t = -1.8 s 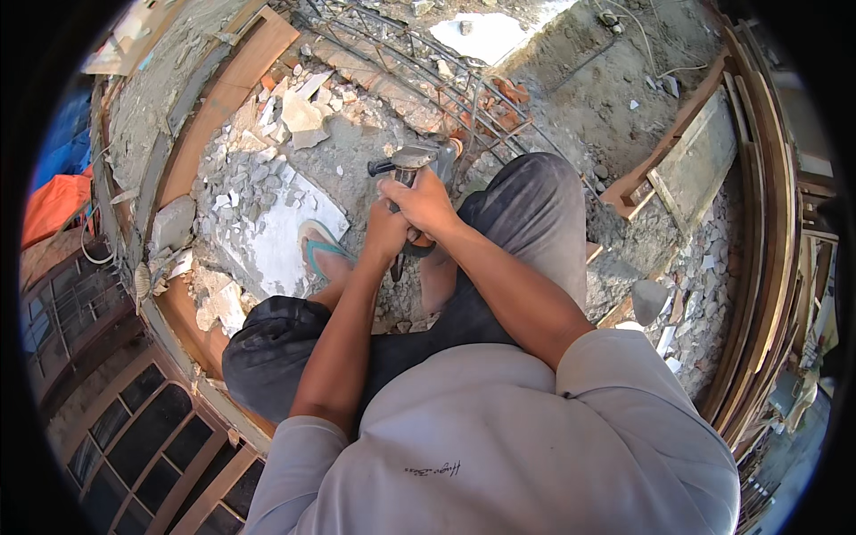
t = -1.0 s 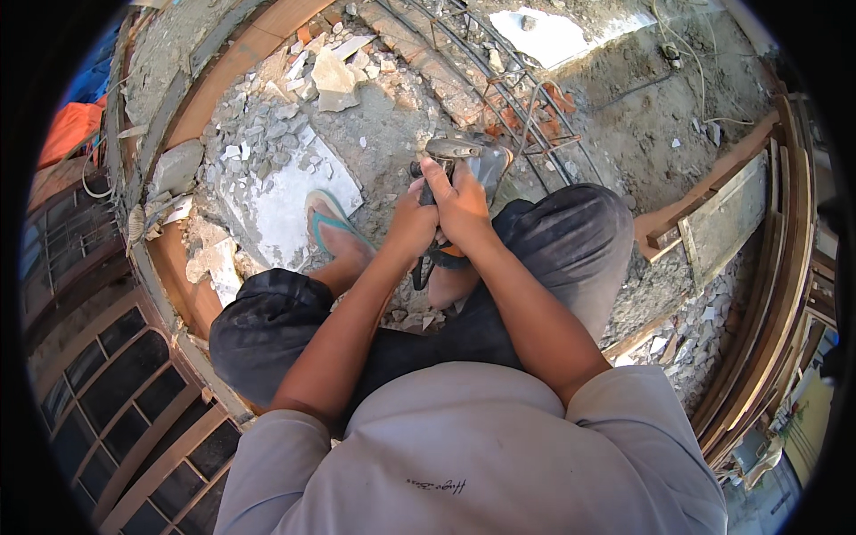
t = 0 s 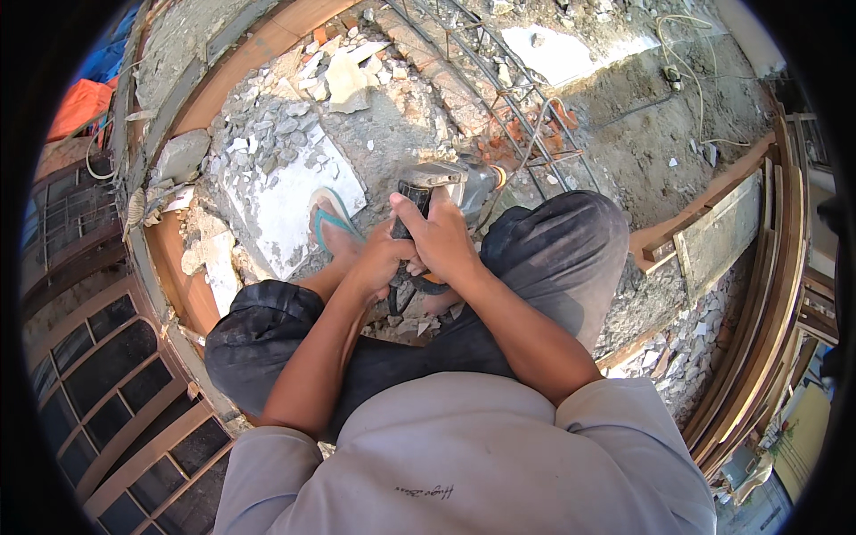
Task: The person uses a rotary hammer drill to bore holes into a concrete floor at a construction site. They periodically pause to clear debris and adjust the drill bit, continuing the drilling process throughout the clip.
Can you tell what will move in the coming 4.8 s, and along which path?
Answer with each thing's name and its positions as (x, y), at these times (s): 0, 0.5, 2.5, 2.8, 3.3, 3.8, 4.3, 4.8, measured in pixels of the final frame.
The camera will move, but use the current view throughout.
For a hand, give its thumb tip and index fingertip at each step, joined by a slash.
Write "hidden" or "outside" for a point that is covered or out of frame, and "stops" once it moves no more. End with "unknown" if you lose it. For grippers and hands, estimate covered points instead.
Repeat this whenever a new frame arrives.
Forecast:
grey and orange rotary hammer drill: (441, 194) (442, 183) (460, 180) (462, 170) (462, 170) (449, 172) (438, 175) (437, 188)
left hand: (415, 249)/(415, 228) (421, 214)/(418, 198) (439, 233)/(438, 223) (440, 227)/(433, 209) (434, 227)/(428, 215) (422, 221)/(423, 215) (418, 224)/(421, 214) (421, 244)/(420, 234)
right hand: (395, 198)/(424, 199) (407, 158)/(418, 182) (415, 176)/(432, 180) (424, 165)/(433, 172) (421, 166)/(438, 177) (405, 172)/(428, 184) (397, 172)/(422, 187) (394, 189)/(422, 199)

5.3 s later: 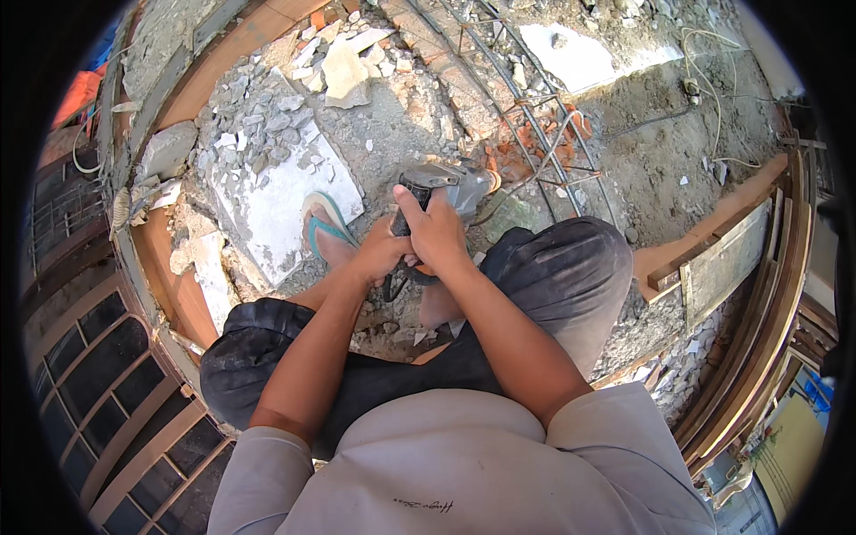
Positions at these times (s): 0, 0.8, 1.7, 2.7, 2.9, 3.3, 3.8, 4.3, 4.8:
grey and orange rotary hammer drill: (441, 197) (440, 194) (441, 205) (439, 227) (418, 230) (411, 231) (410, 230) (417, 225) (423, 219)
left hand: (414, 245)/(417, 237) (413, 221)/(408, 189) (431, 234)/(418, 215) (428, 278)/(425, 260) (404, 289)/(403, 268) (387, 293)/(396, 267) (373, 290)/(392, 262) (384, 280)/(402, 252) (391, 268)/(406, 248)
right hand: (392, 193)/(418, 200) (410, 205)/(407, 199) (439, 147)/(445, 151) (427, 169)/(446, 170) (419, 177)/(427, 180) (411, 169)/(424, 170) (420, 168)/(437, 172) (432, 165)/(448, 167) (439, 163)/(453, 169)

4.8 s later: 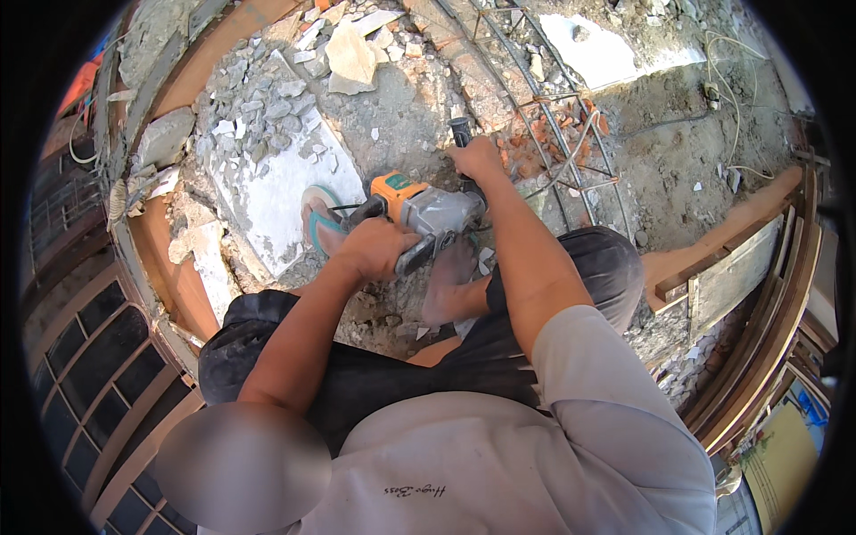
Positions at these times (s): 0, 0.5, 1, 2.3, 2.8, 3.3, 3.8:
grey and orange rotary hammer drill: (431, 214) (430, 212) (432, 210) (434, 225) (447, 219) (456, 217) (432, 219)
left hand: (396, 266)/(413, 244) (395, 265)/(413, 244) (396, 260)/(415, 239) (411, 285)/(417, 264) (447, 262)/(435, 247) (442, 261)/(439, 232) (422, 276)/(422, 250)
right hand: (449, 154)/(463, 161) (447, 152)/(460, 161) (454, 147)/(466, 160) (436, 160)/(452, 161) (423, 163)/(436, 181) (439, 150)/(447, 160) (419, 138)/(433, 136)

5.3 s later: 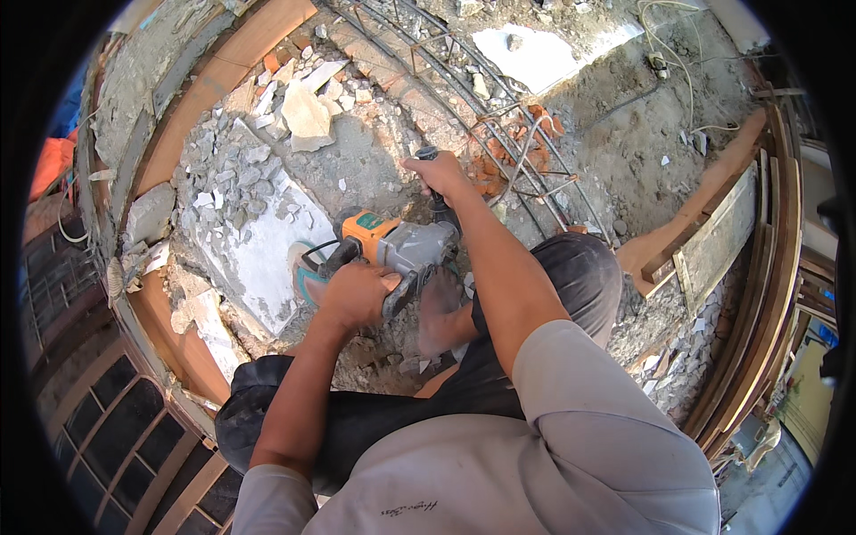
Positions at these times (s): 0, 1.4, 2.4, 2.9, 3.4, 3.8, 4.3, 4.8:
grey and orange rotary hammer drill: (405, 249) (305, 283) (291, 225) (277, 192) (268, 203) (271, 204) (272, 214) (264, 200)
metal trowel with wooden handle: hidden hidden hidden (589, 386) (603, 389) (614, 391) (614, 393) (645, 397)
left hand: (378, 307)/(391, 283) (300, 373)/(298, 345) (267, 226)/(253, 208) (257, 183)/(253, 188) (249, 213)/(241, 201) (248, 243)/(232, 217) (251, 258)/(243, 215) (229, 219)/(219, 200)
right hand: (402, 164)/(422, 184) (289, 166)/(310, 154) (698, 309)/(708, 292) (615, 381)/(629, 372) (609, 349)/(618, 335) (601, 408)/(613, 410) (597, 408)/(608, 415) (609, 398)/(620, 408)

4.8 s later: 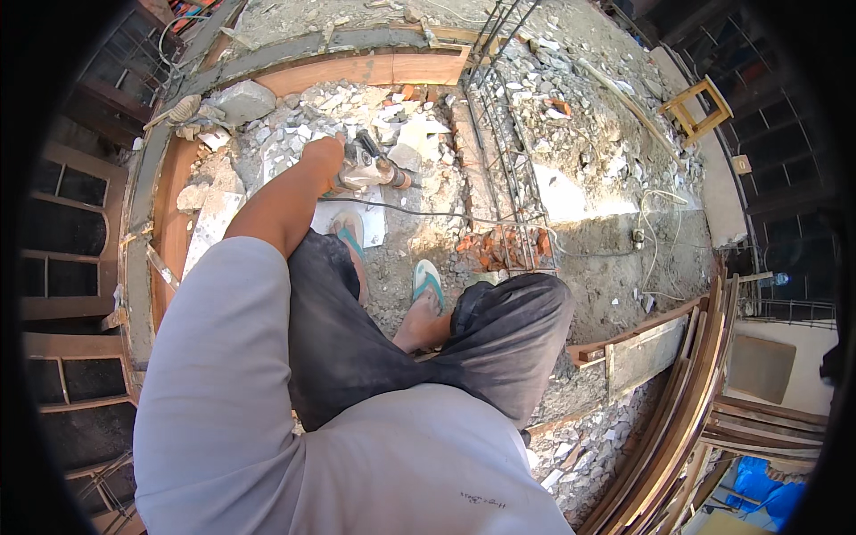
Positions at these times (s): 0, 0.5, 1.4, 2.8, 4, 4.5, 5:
metal trowel with wooden handle: (564, 454) (615, 436) hidden (491, 265) (493, 247) (498, 266) (471, 266)
left hand: (330, 155)/(333, 138) (325, 167)/(359, 157) (339, 173)/(347, 149) (336, 173)/(348, 149) (339, 162)/(349, 140) stops
right hand: (520, 469)/(527, 483) (617, 467)/(612, 485) (505, 274)/(507, 280) (480, 295)/(486, 299) (498, 267)/(502, 269) (471, 284)/(471, 283) (446, 290)/(453, 294)

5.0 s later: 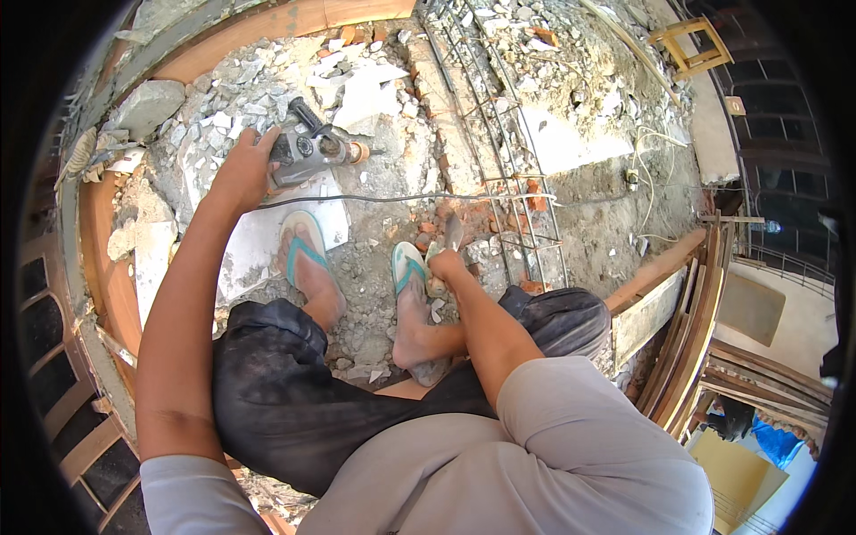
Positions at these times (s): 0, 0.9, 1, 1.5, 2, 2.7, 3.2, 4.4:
metal trowel with wooden handle: (453, 233) (470, 212) (465, 228) (448, 237) (452, 234) (479, 220) (476, 225) (489, 221)
right hand: (429, 265)/(438, 266) (447, 241)/(449, 245) (448, 254)/(451, 257) (439, 265)/(444, 265) (429, 252)/(447, 253) (440, 231)/(455, 235) (445, 241)/(458, 248) (464, 224)/(457, 228)

